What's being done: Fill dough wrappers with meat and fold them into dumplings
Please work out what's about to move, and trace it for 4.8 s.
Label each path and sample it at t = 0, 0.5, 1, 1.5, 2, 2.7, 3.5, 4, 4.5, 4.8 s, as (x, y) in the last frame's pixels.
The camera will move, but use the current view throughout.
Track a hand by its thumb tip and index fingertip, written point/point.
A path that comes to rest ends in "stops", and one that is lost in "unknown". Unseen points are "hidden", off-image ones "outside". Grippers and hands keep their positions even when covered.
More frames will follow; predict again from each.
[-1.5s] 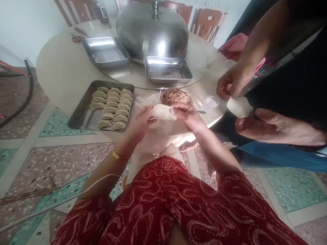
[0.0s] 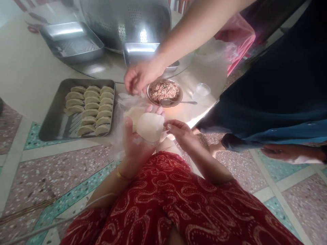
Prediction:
round dough wrapper: (151, 127) (155, 129) (156, 129) (155, 129) (164, 133) (164, 142) (162, 144) (157, 136) (164, 130) (163, 129)
left hand: (131, 112)/(152, 110) (136, 115)/(157, 109) (138, 119)/(157, 112) (138, 118)/(155, 110) (149, 119)/(168, 118) (151, 126)/(170, 131) (150, 126)/(167, 131) (148, 124)/(161, 121) (155, 118)/(168, 118) (154, 118)/(167, 118)
right hand: (165, 126)/(164, 125) (166, 129)/(166, 128) (166, 130)/(166, 128) (166, 131)/(166, 127) (176, 126)/(177, 118) (159, 130)/(160, 131) (156, 135)/(158, 135) (176, 112)/(176, 113) (185, 97)/(180, 99) (183, 99)/(179, 99)

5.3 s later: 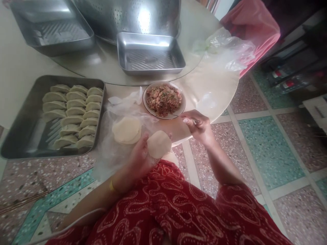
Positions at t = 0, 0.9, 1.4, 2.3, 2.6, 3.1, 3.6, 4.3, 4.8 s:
round dough wrapper: (159, 145) (160, 144) (160, 146) (158, 143) (154, 130) (155, 130) (155, 133) (156, 134) (153, 131)
metal spoon: (181, 117) (178, 117) (185, 112) (177, 117) (177, 112) (177, 124) (176, 139) (173, 152) (184, 151)
left hand: (149, 132)/(164, 131) (151, 131)/(166, 132) (150, 134)/(166, 133) (149, 130)/(164, 129) (143, 120)/(157, 117) (141, 122)/(153, 116) (140, 123)/(158, 118) (145, 124)/(159, 120) (139, 121)/(158, 116)
right hand: (183, 119)/(179, 118) (183, 123)/(176, 124) (188, 116)/(182, 118) (182, 117)/(177, 118) (184, 108)/(181, 111) (185, 126)/(182, 125) (188, 145)/(183, 144) (180, 162)/(173, 168) (192, 168)/(186, 173)

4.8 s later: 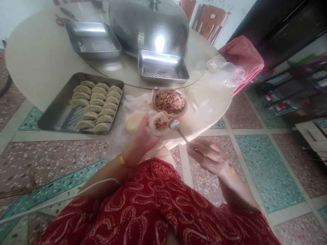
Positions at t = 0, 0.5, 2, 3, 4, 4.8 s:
round dough wrapper: (159, 124) (161, 125) (164, 124) (162, 124) (161, 123) (162, 131)
metal spoon: (184, 139) (178, 140) (178, 139) (182, 136) (182, 135) (190, 116)
left hand: (149, 114)/(165, 111) (152, 115)/(167, 113) (152, 113)/(167, 113) (150, 114)/(167, 110) (150, 114)/(166, 110) (154, 121)/(166, 120)
right hand: (190, 153)/(184, 155) (185, 153)/(180, 155) (188, 148)/(182, 148) (188, 144)/(185, 140) (188, 144)/(183, 142) (195, 121)/(192, 118)

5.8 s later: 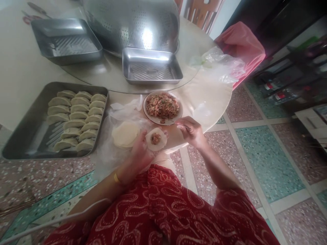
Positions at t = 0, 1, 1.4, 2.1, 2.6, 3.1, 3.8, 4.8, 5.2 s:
round dough wrapper: (156, 140) (157, 136) (158, 140) (157, 147) (155, 146) (151, 144) (153, 144) (155, 142) (164, 140)
metal spoon: (177, 124) (178, 136) (184, 157) (177, 199) hidden hidden (166, 187) (176, 130) (183, 132)
left hand: (148, 130)/(161, 128) (147, 127)/(160, 124) (146, 129)/(161, 126) (147, 133)/(164, 133) (145, 132)/(162, 131) (137, 131)/(155, 129) (139, 132)/(156, 127) (140, 129)/(162, 126) (152, 126)/(170, 126)
right hand: (178, 127)/(175, 125) (185, 137)/(182, 135) (199, 153)/(199, 154) (193, 152)/(194, 150) (168, 152)/(179, 160) (186, 149)/(192, 150) (190, 140)/(188, 143) (181, 125)/(181, 123) (215, 118)/(206, 110)

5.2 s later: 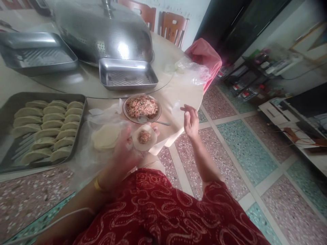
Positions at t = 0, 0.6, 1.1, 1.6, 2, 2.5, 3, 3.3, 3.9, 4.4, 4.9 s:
round dough wrapper: (144, 137) (152, 140) (145, 141) (141, 138) (142, 136) (145, 134) (146, 141) (139, 142) (136, 129) (141, 130) (140, 130)
left hand: (130, 125)/(149, 125) (138, 125)/(156, 125) (127, 124)/(154, 124) (121, 121)/(148, 118) (123, 121)/(149, 120) (127, 120)/(149, 118) (132, 125)/(152, 125) (124, 125)/(145, 119) (113, 121)/(139, 114) (114, 120)/(142, 114) (108, 117)/(140, 111)
right hand: (186, 112)/(180, 107) (194, 112)/(179, 103) (172, 135)/(154, 127) (168, 149)/(153, 136) (185, 122)/(169, 116) (184, 106)/(177, 101) (145, 138)/(131, 130) (137, 152)/(122, 137) (133, 166)/(121, 149) (140, 170)/(128, 155) (145, 171)/(136, 152)

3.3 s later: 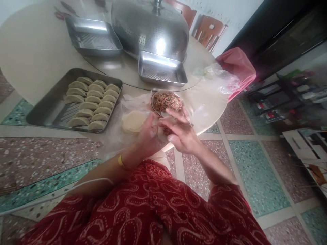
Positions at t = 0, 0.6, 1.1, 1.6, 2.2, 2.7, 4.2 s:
round dough wrapper: (163, 132) (163, 120) (168, 122) (168, 121) (169, 119) (167, 120) (168, 121)
left hand: (153, 114)/(174, 113) (146, 108)/(168, 107) (148, 107)/(172, 108) (146, 103)/(172, 104) (146, 98)/(174, 101) (149, 102)/(169, 104) (148, 102)/(173, 104)
right hand: (167, 139)/(155, 123) (157, 152)/(153, 133) (162, 157)/(155, 140) (167, 159)/(164, 139) (183, 154)/(180, 140) (202, 110)/(198, 106) (180, 149)/(179, 134)

